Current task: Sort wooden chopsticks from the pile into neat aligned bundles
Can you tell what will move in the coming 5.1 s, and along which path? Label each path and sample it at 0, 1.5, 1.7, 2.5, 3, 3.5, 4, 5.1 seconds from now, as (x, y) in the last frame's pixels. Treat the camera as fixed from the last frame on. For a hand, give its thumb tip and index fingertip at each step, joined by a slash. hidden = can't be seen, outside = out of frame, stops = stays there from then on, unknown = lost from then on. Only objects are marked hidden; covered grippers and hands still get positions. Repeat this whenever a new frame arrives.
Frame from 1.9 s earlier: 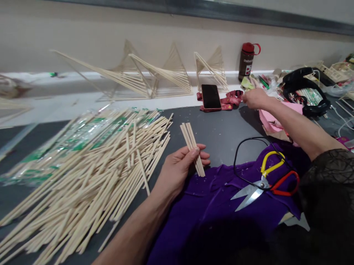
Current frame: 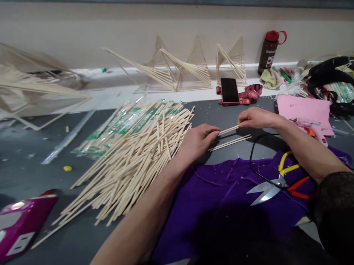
short wooden chopstick: hidden (220, 118) (206, 118) (203, 109) (199, 106) (204, 111) (212, 113) hidden
short wooden chopstick: hidden (229, 108) (227, 100) (223, 128) (223, 125) (223, 125) (228, 122) (239, 114)
left hand: (217, 132)/(222, 132) (211, 129)/(209, 129) (210, 124)/(209, 127) (227, 123)/(221, 124) (205, 118)/(202, 115) (209, 122)/(207, 119) (216, 126)/(212, 126) unknown
right hand: (241, 126)/(241, 128) (243, 112)/(239, 114) (242, 108)/(238, 112) (225, 129)/(219, 131) (239, 126)/(237, 128) (238, 129)/(234, 131) (246, 114)/(241, 116) (252, 118)/(246, 117)

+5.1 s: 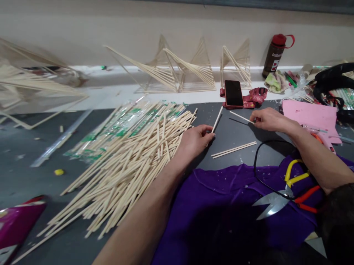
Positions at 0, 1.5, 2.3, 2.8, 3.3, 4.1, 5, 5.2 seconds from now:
short wooden chopstick: hidden (215, 134) (214, 137) (214, 136) (214, 137) (213, 138) (214, 117) (216, 115)
short wooden chopstick: (243, 119) (237, 122) (234, 120) (234, 119) (242, 120) (230, 114) stops
right hand: (257, 123)/(251, 122) (247, 122)/(245, 122) (245, 118)/(242, 119) (245, 121)/(243, 119) (267, 98)/(263, 99) (239, 118)/(235, 117) (231, 121)/(234, 121) (230, 121)/(230, 121)

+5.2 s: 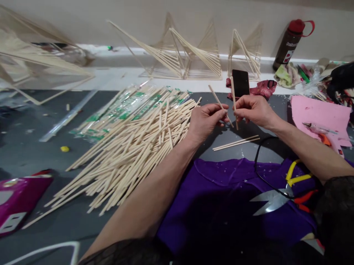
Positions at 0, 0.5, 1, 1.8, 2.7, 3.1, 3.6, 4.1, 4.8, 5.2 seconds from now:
bundle of short wooden chopsticks: (236, 143) (236, 143) (236, 143) (236, 143) (236, 143) (236, 143) (236, 143) (227, 146) (236, 106) (230, 110)
short wooden chopstick: (220, 105) (226, 106) (228, 106) (225, 108) (227, 107) (227, 109) (222, 106) (208, 103) (224, 110) hidden
short wooden chopstick: (235, 104) (232, 106) (231, 107) (228, 109) (229, 107) (227, 110) (224, 106) (210, 102) (226, 111) hidden
left hand: (228, 111)/(229, 110) (231, 114)/(231, 107) (232, 112)/(232, 110) (231, 113)/(230, 111) (231, 114)/(231, 112) (232, 102)/(231, 100) (225, 97)/(223, 95) (210, 89)/(207, 91) (227, 103)/(226, 101) (229, 102)/(228, 100)
right hand: (234, 113)/(234, 112) (232, 115)/(233, 118) (231, 114)/(231, 117) (228, 115)/(226, 119) (229, 116)/(229, 121) (230, 118)/(231, 123) (234, 127)/(232, 126) (239, 143)/(233, 144) (232, 107)/(235, 112) (229, 110)/(230, 112)

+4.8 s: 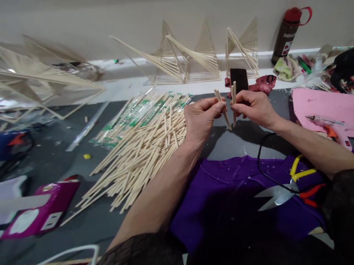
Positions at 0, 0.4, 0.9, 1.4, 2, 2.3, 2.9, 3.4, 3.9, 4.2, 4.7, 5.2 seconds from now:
bundle of short wooden chopsticks: (234, 104) (229, 109) (226, 108) (225, 109) (225, 110) (225, 110) (226, 111) (227, 109) (225, 108) (226, 117) (239, 101) (239, 104)
left hand: (225, 102)/(224, 100) (227, 101)/(226, 99) (226, 102)/(224, 103) (226, 103)/(224, 105) (226, 105)/(224, 109) (226, 105)/(224, 108) (226, 103)/(226, 105) (230, 107)/(228, 111) (226, 104)/(228, 107) (228, 100)/(226, 108) (240, 123)/(238, 127) (244, 129)/(241, 131)
right hand: (230, 106)/(233, 110) (228, 108)/(229, 111) (225, 110)/(226, 112) (225, 111)/(227, 115) (225, 112)/(226, 119) (224, 112)/(227, 119) (223, 115)/(227, 121) (223, 116)/(226, 120) (224, 112)/(228, 117) (220, 117)/(227, 122) (237, 99)/(238, 101) (234, 103)/(238, 106)

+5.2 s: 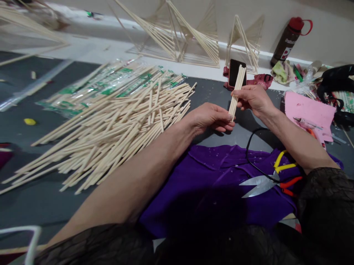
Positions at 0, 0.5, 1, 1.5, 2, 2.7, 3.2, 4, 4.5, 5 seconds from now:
bundle of short wooden chopsticks: (237, 93) (235, 95) (235, 95) (234, 95) (236, 95) (224, 110) (211, 90) (234, 106) (228, 103) (224, 104)
left hand: (237, 119)/(234, 121) (238, 117)/(236, 119) (237, 119)/(235, 120) (236, 120)/(235, 121) (238, 116)/(235, 115) (234, 93)/(235, 96) (218, 79)/(220, 78) (239, 96)/(242, 97) (236, 95)/(237, 95) (230, 91)/(229, 94)
right hand: (232, 93)/(235, 96) (230, 94)/(232, 98) (229, 96)/(233, 99) (228, 96)/(232, 100) (230, 92)/(231, 98) (221, 111)/(224, 120) (237, 96)/(237, 100) (293, 168)/(292, 168) (313, 130)/(316, 138) (285, 87)/(291, 99)

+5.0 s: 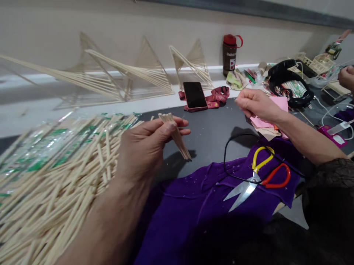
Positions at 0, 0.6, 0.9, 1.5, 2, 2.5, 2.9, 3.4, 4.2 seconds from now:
bundle of short wooden chopsticks: (177, 136) (178, 138) (183, 140) (188, 145) (183, 146) (194, 153) (179, 157) (170, 152) (140, 140)
scissors with yellow and red handles: (255, 180) (255, 180) (255, 180) (258, 180) (291, 166) (237, 113) (200, 116) (188, 119) (202, 84)
left hand: (179, 122)/(180, 124) (182, 125)/(182, 125) (189, 128)/(190, 127) (193, 128)/(197, 130) (188, 124)/(191, 127) (200, 136)/(202, 135) (191, 136)/(192, 135) (180, 129)/(179, 130) (137, 114)/(141, 117)
right hand: (231, 99)/(241, 106) (249, 128)/(250, 131) (267, 163)/(262, 163) (251, 187)/(245, 182) (298, 163)/(285, 153) (228, 99)/(228, 109) (183, 104)/(195, 113) (196, 117)/(197, 116) (191, 103)/(182, 78)

